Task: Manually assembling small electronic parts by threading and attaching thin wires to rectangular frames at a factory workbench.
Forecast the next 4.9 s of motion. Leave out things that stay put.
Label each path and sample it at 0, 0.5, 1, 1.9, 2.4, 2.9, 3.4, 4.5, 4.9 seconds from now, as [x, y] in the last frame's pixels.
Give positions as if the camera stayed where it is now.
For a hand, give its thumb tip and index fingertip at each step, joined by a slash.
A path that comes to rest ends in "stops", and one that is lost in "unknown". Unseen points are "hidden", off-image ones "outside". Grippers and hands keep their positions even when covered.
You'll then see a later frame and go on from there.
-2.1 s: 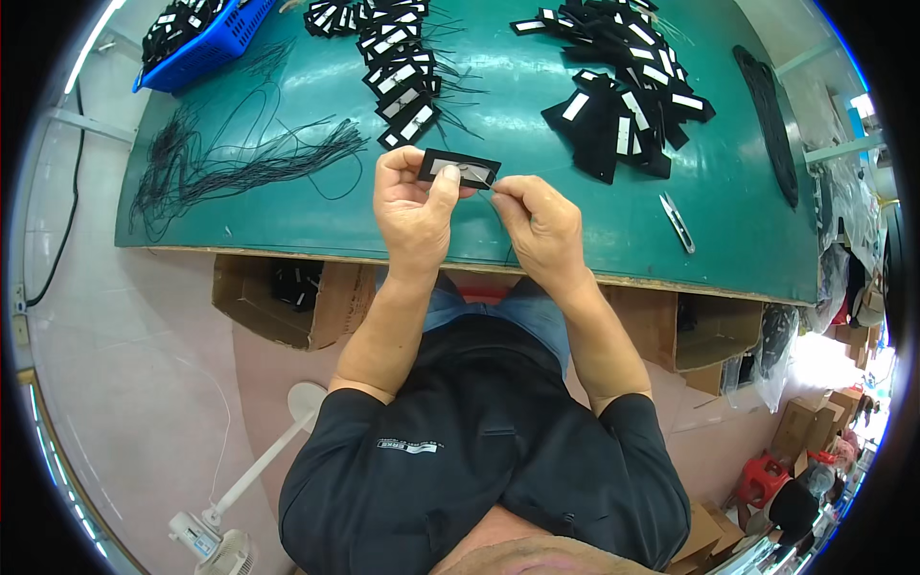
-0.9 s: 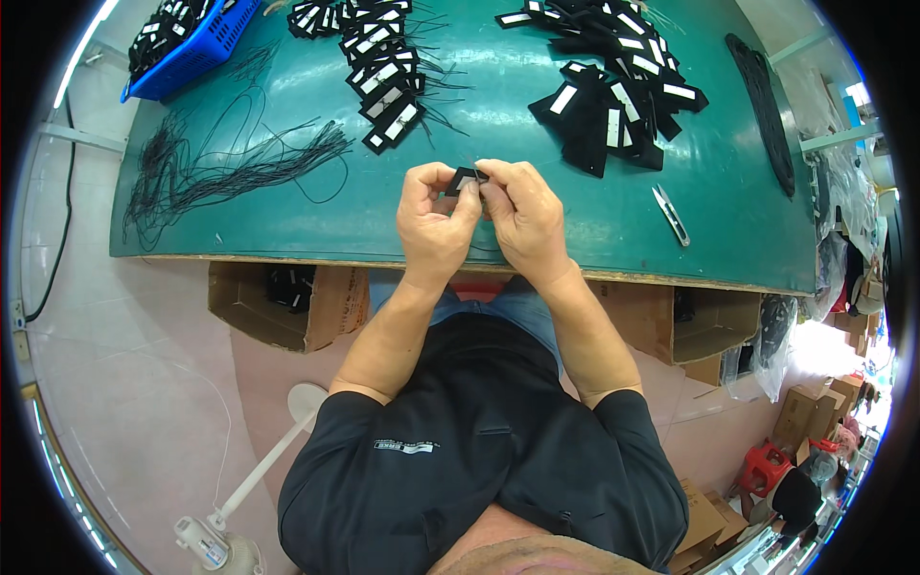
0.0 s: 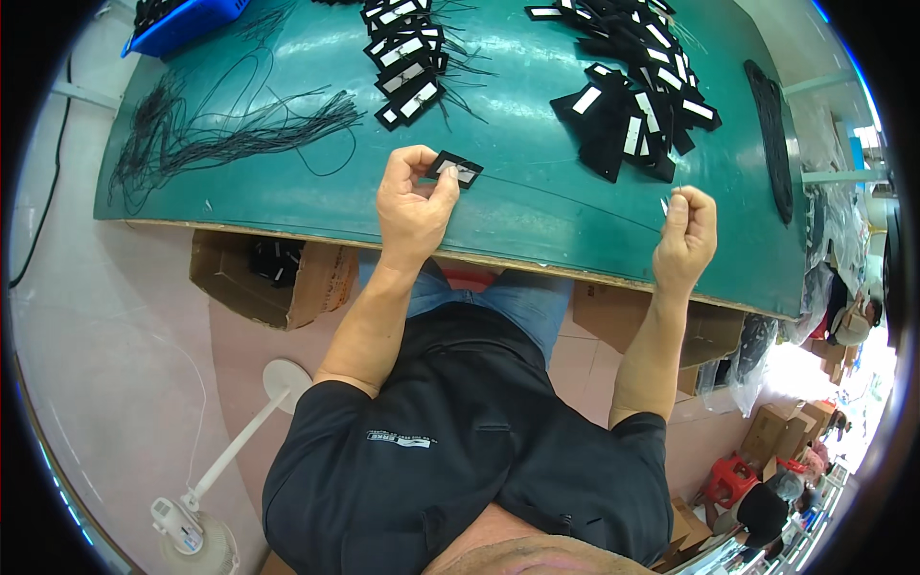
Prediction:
black patch with white label: [454, 170] [463, 169] [455, 165] [461, 178] [477, 187] [482, 187] stops
long metal needle: [676, 193] [494, 185] [473, 167] hidden hidden hidden [547, 173] [503, 195] [499, 192]
black thread strand: [572, 200] [478, 240] [459, 237] [446, 198] [454, 248] [459, 253] [465, 257] [479, 242] [473, 239]
left hand: [453, 170]/[436, 155] [463, 171]/[443, 158] [455, 172]/[432, 161] [455, 183]/[433, 168] [466, 190]/[451, 169] [472, 190]/[457, 169] [457, 195]/[472, 190] [460, 205]/[478, 200] [457, 200]/[473, 194]
right hand: [678, 197]/[674, 191] [499, 192]/[497, 184] [462, 178]/[456, 187] [441, 228]/[440, 220] [492, 188]/[501, 179] [497, 187]/[513, 177] [543, 183]/[546, 177] [515, 199]/[519, 196] [513, 197]/[514, 196]

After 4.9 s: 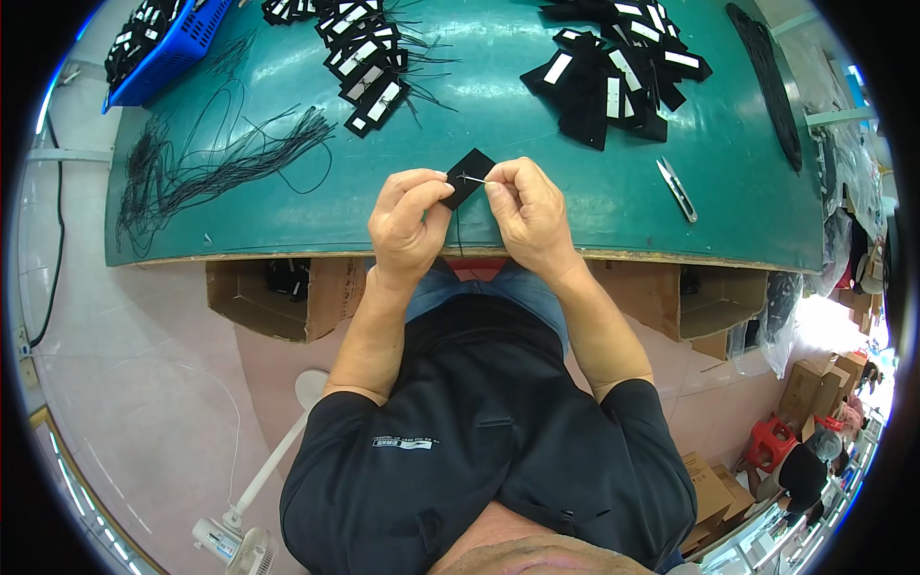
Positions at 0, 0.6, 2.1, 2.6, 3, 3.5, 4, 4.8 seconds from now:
black patch with white label: [464, 178] [461, 174] [464, 178] [446, 173] [449, 161] [431, 153] [371, 142] [465, 176]
long metal needle: [479, 180] [476, 172] [476, 169] [466, 179] [458, 186] [464, 177] [670, 171] [594, 195]
black thread strand: [459, 233] [470, 237] [498, 249] [467, 222] [470, 198] [458, 218] [517, 145] [551, 157]
left hand: [437, 195]/[450, 187] [442, 184]/[435, 168] [451, 190]/[444, 179] [441, 184]/[433, 171] [435, 180]/[415, 150] [419, 167]/[416, 151] [361, 159]/[363, 146] [454, 191]/[451, 179]
right hand: [494, 183]/[496, 181] [503, 169]/[502, 162] [485, 137]/[486, 144] [457, 178]/[455, 159] [469, 177]/[458, 171] [507, 179]/[500, 178] [683, 187]/[680, 181] [496, 188]/[496, 181]

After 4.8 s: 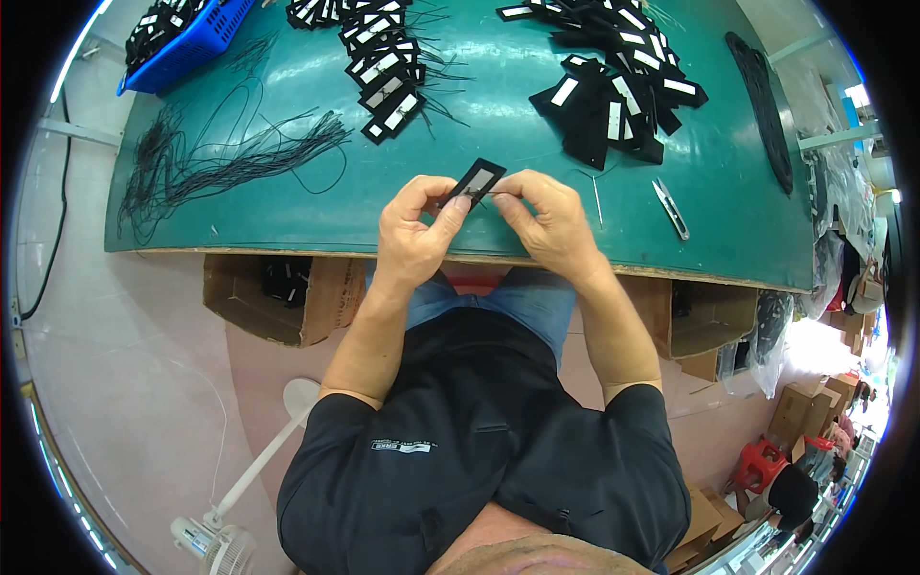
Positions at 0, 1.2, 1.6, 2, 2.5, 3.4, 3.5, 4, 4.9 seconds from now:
black patch with white label: [473, 187] [472, 143] [462, 133] [483, 141] [453, 68] [488, 33] [490, 24] [515, 13] [516, 28]
black thread strand: [553, 172] [551, 188] [483, 196] [489, 208] [469, 134] [504, 147] [505, 144] [517, 137] [509, 149]
silver thread snips: [671, 208] [671, 208] [671, 208] [671, 208] [671, 208] [675, 208] [662, 202] [619, 151] [537, 109]
left hand: [462, 200]/[459, 190] [464, 157]/[461, 154] [459, 147]/[455, 145] [472, 154]/[471, 149] [448, 86]/[446, 82] [474, 52]/[468, 45] [481, 46]/[475, 39] [511, 32]/[506, 29] [513, 48]/[504, 43]
right hand: [501, 200]/[502, 193] [478, 200]/[478, 197] [488, 189]/[487, 181] [491, 155]/[492, 149] [476, 141]/[472, 131] [674, 212]/[685, 206] [668, 213]/[678, 209] [625, 161]/[617, 151] [543, 118]/[551, 116]

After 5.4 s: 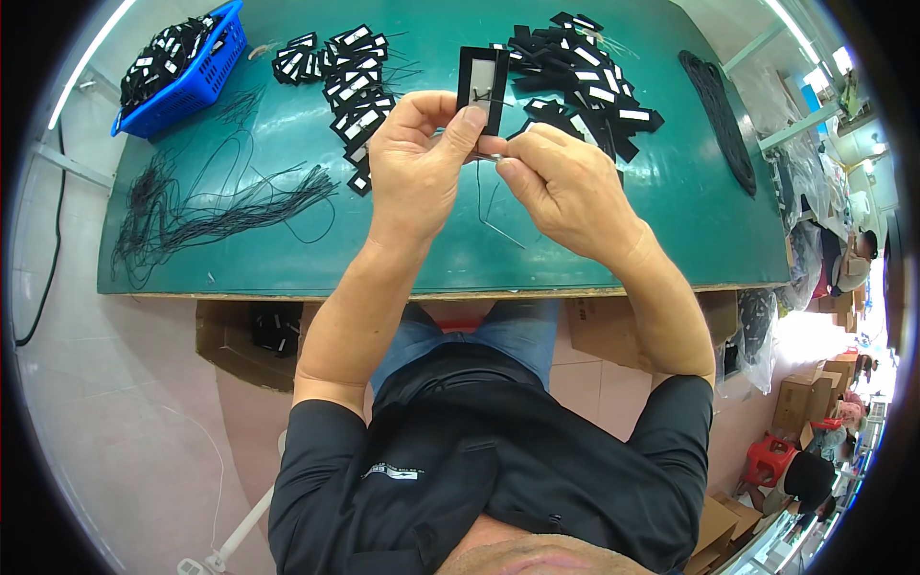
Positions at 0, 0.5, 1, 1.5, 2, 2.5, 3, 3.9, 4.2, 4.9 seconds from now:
black patch with white label: [482, 91] [474, 95] [466, 99] [465, 127] [471, 142] [462, 145] [395, 182] [424, 216] [420, 215] [369, 147]
black thread strand: [479, 196] [459, 213] [440, 229] stops
silver thread snips: [499, 160] [498, 160] [502, 164] [517, 151] [504, 153] [516, 157] [613, 219] stops
right hand: [507, 165]/[517, 160] [507, 164]/[511, 160] [507, 174]/[511, 166] [512, 159]/[516, 137] [503, 164]/[507, 145] [514, 167]/[515, 154] [611, 219]/[615, 206] [448, 200]/[443, 185] [447, 206]/[443, 202] [479, 202]/[482, 199]

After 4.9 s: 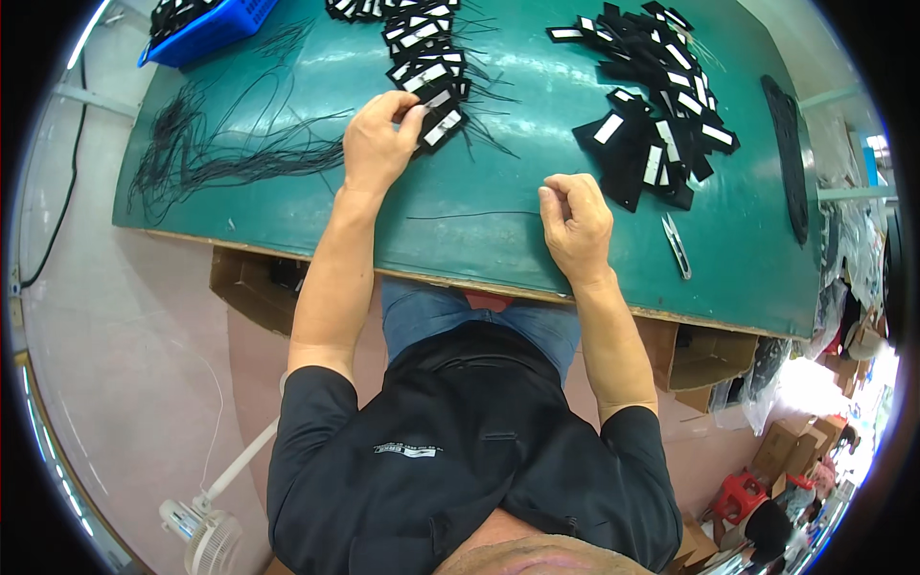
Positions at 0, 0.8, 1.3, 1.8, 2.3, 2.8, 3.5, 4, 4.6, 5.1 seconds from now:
long metal needle: hidden [565, 222] [563, 222] [557, 223] [559, 218] [578, 210] [581, 224] [645, 257] [647, 243] [654, 234]
black thread strand: [489, 213] [489, 213] [500, 218] [528, 224] [550, 212] [553, 222] [554, 219] [586, 217] [577, 236] [576, 263]
left hand: [421, 113]/[416, 105] [411, 123]/[406, 110] [427, 152]/[421, 142] [534, 225]/[533, 211] [545, 224]/[542, 222] [540, 233]/[540, 232] [539, 228]/[538, 227] [561, 218]/[558, 214] [601, 128]/[585, 110] [598, 133]/[583, 118]
right hand: [545, 190]/[549, 189] [572, 228]/[578, 227] [573, 230]/[578, 227] [568, 227]/[573, 225] [563, 227]/[566, 219] [582, 216]/[584, 214] [583, 238]/[572, 223] [644, 294]/[621, 228] [631, 240]/[622, 223] [638, 232]/[627, 215]

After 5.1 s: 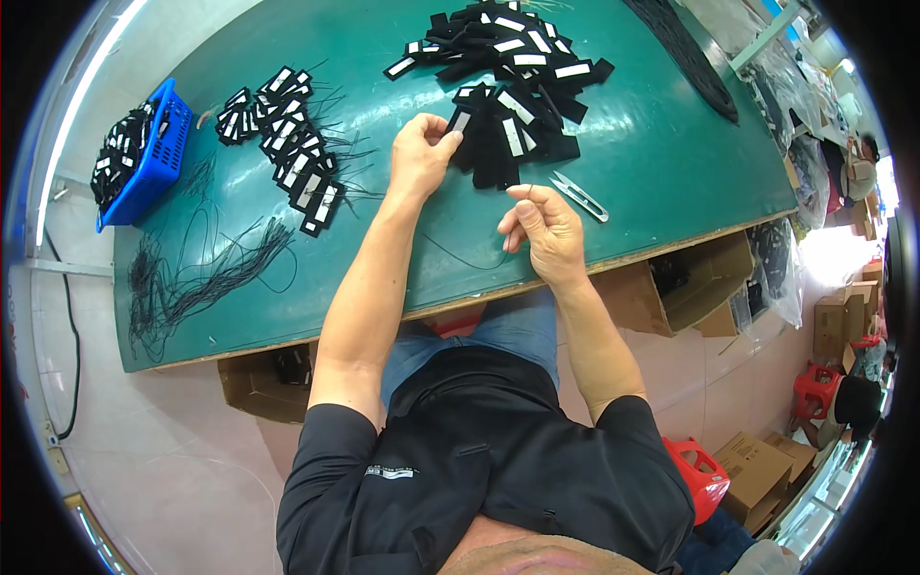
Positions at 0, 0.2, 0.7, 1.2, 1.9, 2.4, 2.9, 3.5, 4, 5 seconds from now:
black patch with white label: [459, 126] [434, 155] [403, 215] [404, 217] [415, 221] [415, 225] [416, 226] [402, 224] [410, 227] [428, 265]
long metal needle: [526, 198] [553, 153] [416, 222] [417, 225] [428, 231] [427, 236] [425, 237] [407, 223] [412, 225] [424, 246]
black thread strand: [469, 262] [514, 220] [423, 305] [424, 306] [431, 304] [430, 303] [439, 301] [438, 301] [438, 284] [428, 284]
left hand: [461, 136]/[445, 130] [438, 165]/[429, 160] [408, 226]/[398, 219] [408, 230]/[398, 222] [408, 234]/[403, 224] [408, 236]/[403, 227] [406, 236]/[403, 227] [403, 232]/[395, 226] [412, 239]/[402, 230] [423, 273]/[417, 265]
right hand: [521, 205]/[508, 194] [532, 165]/[526, 148] [428, 233]/[427, 225] [429, 235]/[428, 231] [435, 237]/[431, 242] [434, 239]/[428, 249] [433, 237]/[429, 250] [420, 233]/[418, 243] [421, 203]/[421, 214] [421, 213]/[426, 225]

